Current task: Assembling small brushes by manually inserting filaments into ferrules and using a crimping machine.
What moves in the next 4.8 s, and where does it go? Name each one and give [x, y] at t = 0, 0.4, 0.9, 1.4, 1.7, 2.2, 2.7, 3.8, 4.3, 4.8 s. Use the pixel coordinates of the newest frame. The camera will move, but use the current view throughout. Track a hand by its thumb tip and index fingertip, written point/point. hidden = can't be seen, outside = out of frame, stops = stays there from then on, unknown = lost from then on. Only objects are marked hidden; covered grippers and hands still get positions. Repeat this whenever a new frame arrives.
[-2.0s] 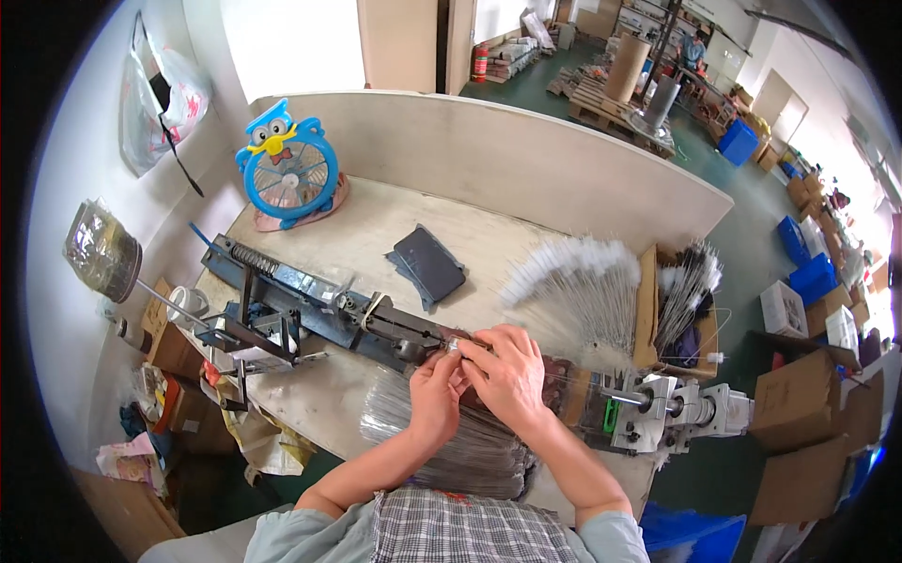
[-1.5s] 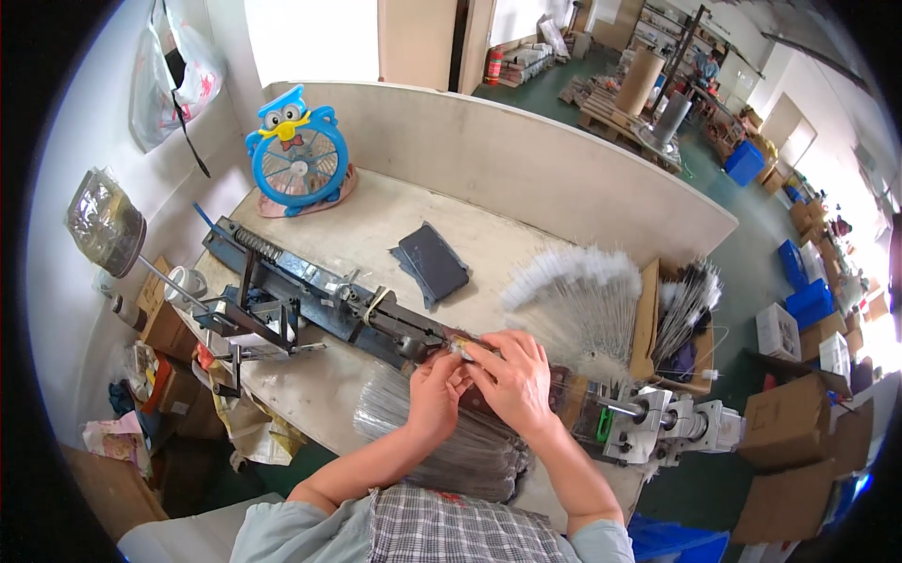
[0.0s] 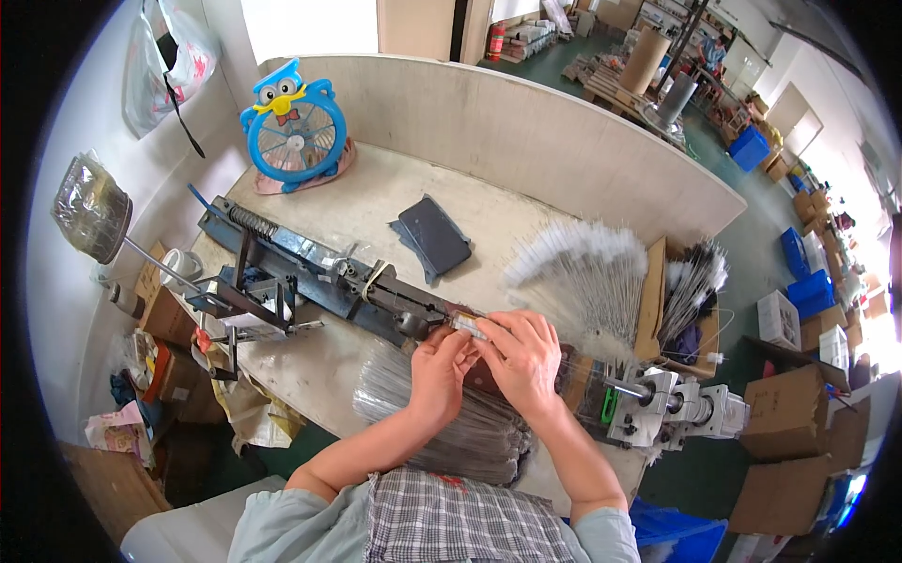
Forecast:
white clamp lever handle: hidden hidden hidden [444, 365] [444, 365] [444, 367] [397, 343] [387, 337] [400, 342] [452, 365]
yellow brass bristle guide: [462, 315] [465, 315] [469, 337] [467, 339] [467, 339] [467, 339] [467, 339] [467, 339] hidden hidden
white-bristled wire brush: [467, 325] [470, 325] [473, 328] [483, 332] [483, 332] [483, 332] [486, 351] hidden hidden hidden
black bristle dispenser lever: [231, 358] [231, 358] [231, 358] [231, 358] [216, 340] [232, 357] stops
left hand: [463, 334]/[464, 326] [463, 330]/[467, 328] [423, 324]/[463, 325] [247, 352]/[255, 349] [213, 354]/[211, 344] [432, 363]/[435, 348] [374, 317]/[410, 351] [501, 371]/[504, 360] [384, 316]/[423, 349] [437, 339]/[450, 366]
right hand: [483, 342]/[485, 324] [488, 347]/[493, 325] [507, 355]/[510, 343] [500, 426]/[500, 418] [516, 419]/[517, 415] [533, 419]/[528, 410] [583, 421]/[581, 400] [491, 339]/[493, 332] [450, 321]/[457, 318] [452, 325]/[463, 322]

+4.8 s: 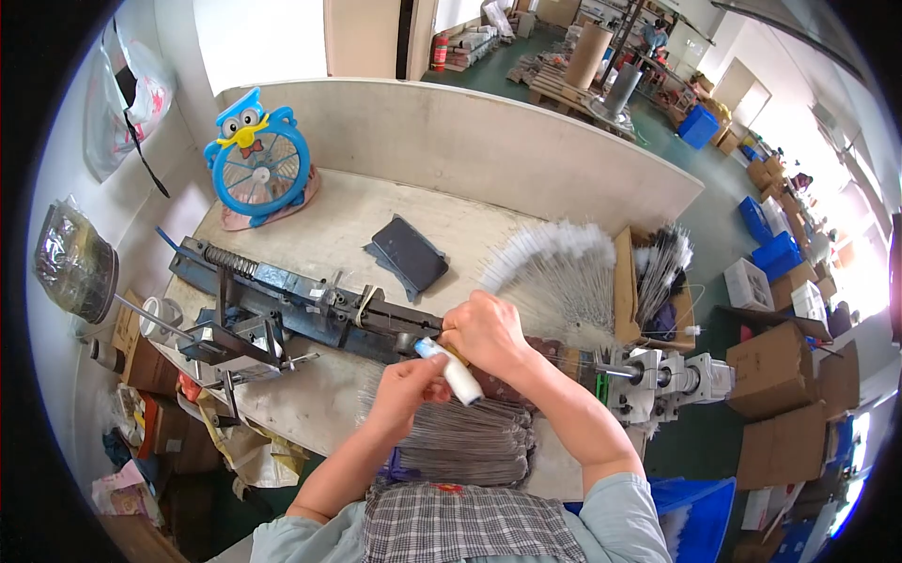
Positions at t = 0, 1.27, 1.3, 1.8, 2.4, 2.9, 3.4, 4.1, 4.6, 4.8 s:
white clamp lever handle: [454, 374] [431, 373] stops
yellow brass bristle guide: hidden [456, 372] [454, 372] [497, 326] [510, 368] [467, 330] [466, 340] [459, 328] stops
white-bristled wire brush: hidden hidden hidden [471, 357] [495, 342] [459, 333] stops
folded metal wire stem: [561, 360] [529, 352] [529, 352] [529, 352] [529, 352] [529, 352] [529, 352] hidden hidden hidden
left hand: [434, 352]/[448, 376] [288, 364]/[298, 366] [286, 363]/[295, 366] [469, 365]/[478, 369] [491, 348]/[496, 348] [456, 340]/[466, 349] [425, 335]/[455, 334] [460, 342]/[461, 340] [447, 340]/[454, 338] [445, 341]/[453, 341]
right hand: [445, 337]/[453, 332] [461, 375]/[468, 365] [460, 376]/[466, 366] [511, 334]/[509, 323] [529, 363]/[525, 351] [477, 330]/[478, 326] [459, 350]/[464, 326] [484, 354]/[482, 335] [477, 350]/[475, 331] [477, 349]/[475, 333]

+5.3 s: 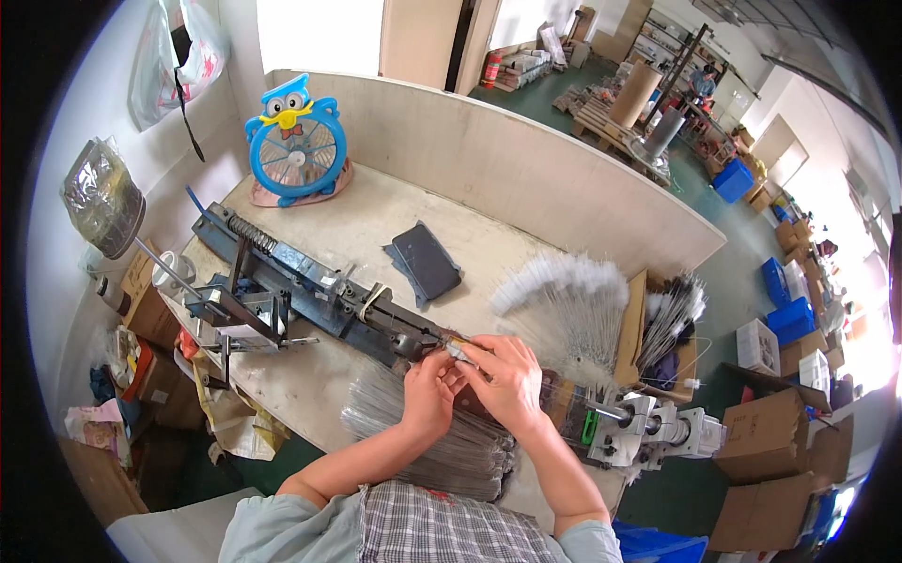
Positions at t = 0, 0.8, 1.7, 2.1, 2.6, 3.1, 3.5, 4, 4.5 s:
white clamp lever handle: [424, 380] [424, 380] [424, 380] [424, 380] [424, 380] [451, 393] [380, 354] stops
yellow brass bristle guide: [458, 341] [459, 340] [452, 359] [453, 367] stops
white-bristled wire brush: [458, 352] [461, 349] [471, 349] [476, 355] [476, 355] [476, 355] [477, 404] hidden hidden
folded metal wire stem: hidden hidden hidden hidden hidden hidden hidden [562, 386] [478, 374]
left hand: [438, 352]/[452, 352] [457, 357]/[458, 351] [417, 344]/[448, 346] [297, 356]/[306, 355] [214, 362]/[227, 365] [470, 389]/[465, 385] [369, 348]/[401, 376] [554, 397]/[557, 387] [470, 417]/[477, 407]
right hand: [466, 365]/[469, 348] [474, 367]/[482, 352] [495, 380]/[499, 366] [493, 445]/[497, 441] [511, 441]/[508, 436] [515, 446]/[509, 438] [594, 412]/[585, 403] [593, 378]/[595, 366] [503, 380]/[504, 375]

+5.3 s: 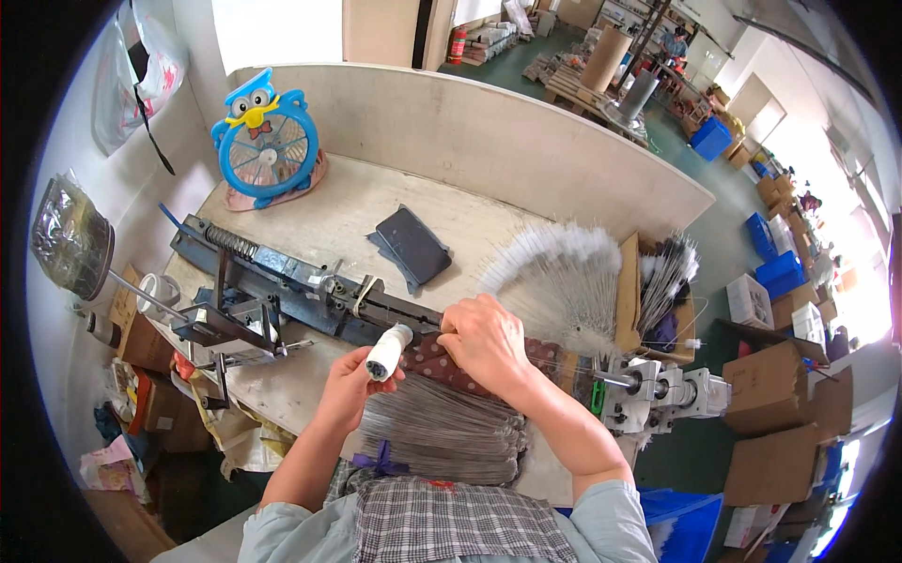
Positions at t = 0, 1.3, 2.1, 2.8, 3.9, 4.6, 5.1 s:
white clamp lever handle: [388, 352] [429, 368] stops
yellow brass bristle guide: hidden [462, 368] [499, 339] [480, 317] [471, 327] [460, 324] [458, 325]
white-bristled wire brush: hidden hidden [455, 368] [463, 331] [454, 330] [463, 338] [469, 338]
left hand: [380, 356]/[396, 356] [366, 348]/[364, 353] [441, 374]/[447, 381] [450, 338]/[458, 342] [443, 336]/[450, 337] [453, 341]/[457, 336] [450, 339]/[456, 336]
right hand: [444, 340]/[453, 335] [463, 374]/[469, 361] [516, 348]/[517, 336] [494, 325]/[501, 319] [465, 345]/[463, 329] [476, 351]/[473, 333] [474, 349]/[482, 327]

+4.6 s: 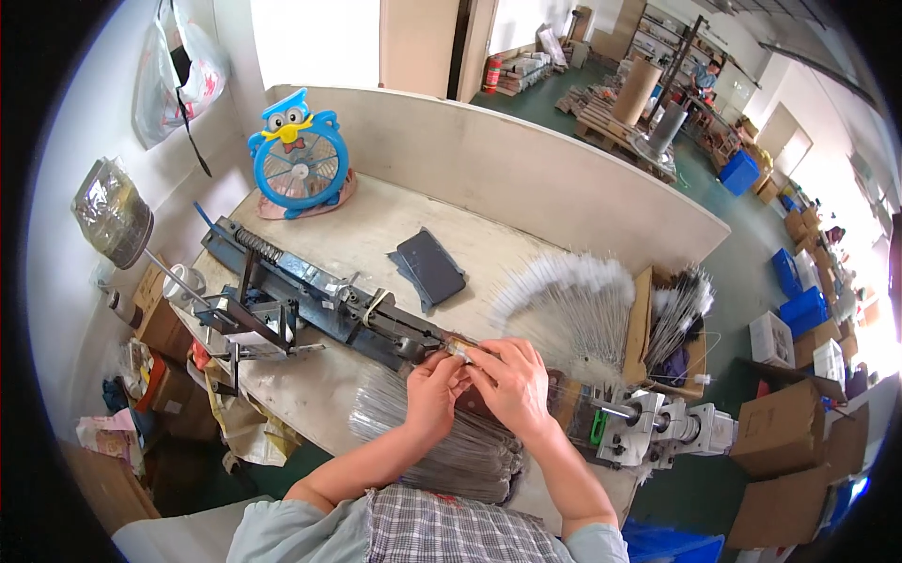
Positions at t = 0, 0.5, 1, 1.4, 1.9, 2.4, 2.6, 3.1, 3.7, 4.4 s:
yellow brass bristle guide: [462, 342] [461, 343] [459, 342] [458, 339] [459, 341] [459, 342] [462, 341] [462, 357] [455, 369] [455, 369]
white-bristled wire brush: [459, 353] [465, 354] [461, 354] [457, 351] [459, 351] [458, 351] [459, 351] [462, 354] [478, 353] [478, 353]
left hand: [455, 358]/[460, 354] [452, 356]/[458, 354] [446, 355]/[451, 354] [441, 353]/[456, 352] [455, 358]/[457, 351] [452, 357]/[457, 350] [441, 352]/[456, 349] [411, 347]/[454, 351] [373, 371]/[378, 362] [256, 378]/[265, 375]
right hand: [475, 369]/[473, 352] [473, 367]/[482, 346] [471, 368]/[474, 351] [465, 365]/[464, 346] [474, 369]/[478, 352] [472, 366]/[476, 351] [471, 369]/[476, 351] [493, 380]/[496, 373] [495, 436]/[493, 431] [518, 435]/[518, 432]

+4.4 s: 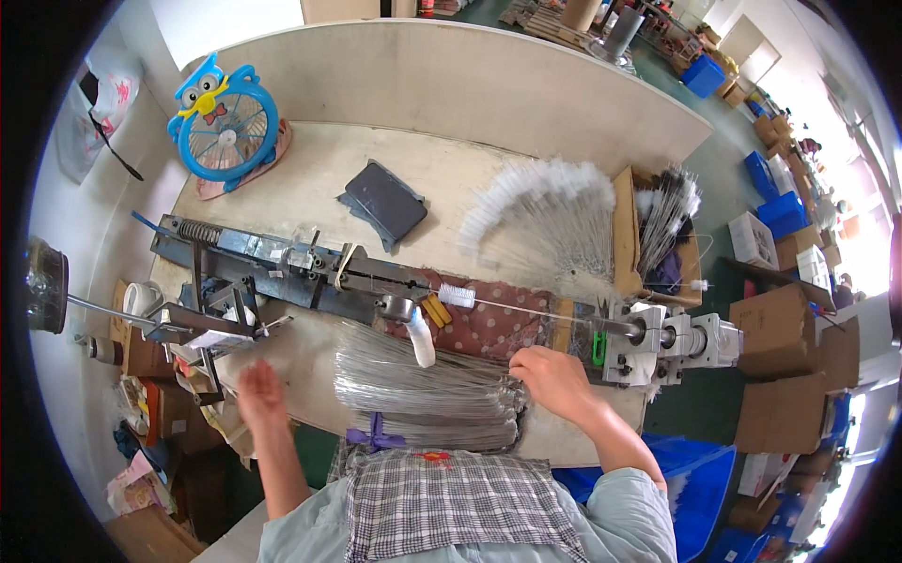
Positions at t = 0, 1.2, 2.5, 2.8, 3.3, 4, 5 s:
yellow brass bristle guide: [435, 311] [435, 311] [435, 311] [435, 311] [443, 329] [480, 304] [436, 284]
white-bristled wire brush: [457, 296] [483, 210] hidden hidden hidden hidden hidden
white bristle tuft: hidden hidden hidden hidden hidden [360, 334] [431, 292]
left hand: [239, 371]/[248, 363] [544, 324]/[543, 315] [421, 329]/[399, 344] [423, 328]/[422, 324] [318, 320]/[323, 324] [353, 343]/[359, 346] [427, 299]/[438, 304]
right hand: [516, 370]/[516, 367] [594, 295]/[592, 284] [421, 294]/[426, 291] [461, 325]/[461, 315] [446, 336]/[453, 324] [496, 308]/[498, 295] [447, 289]/[450, 280]

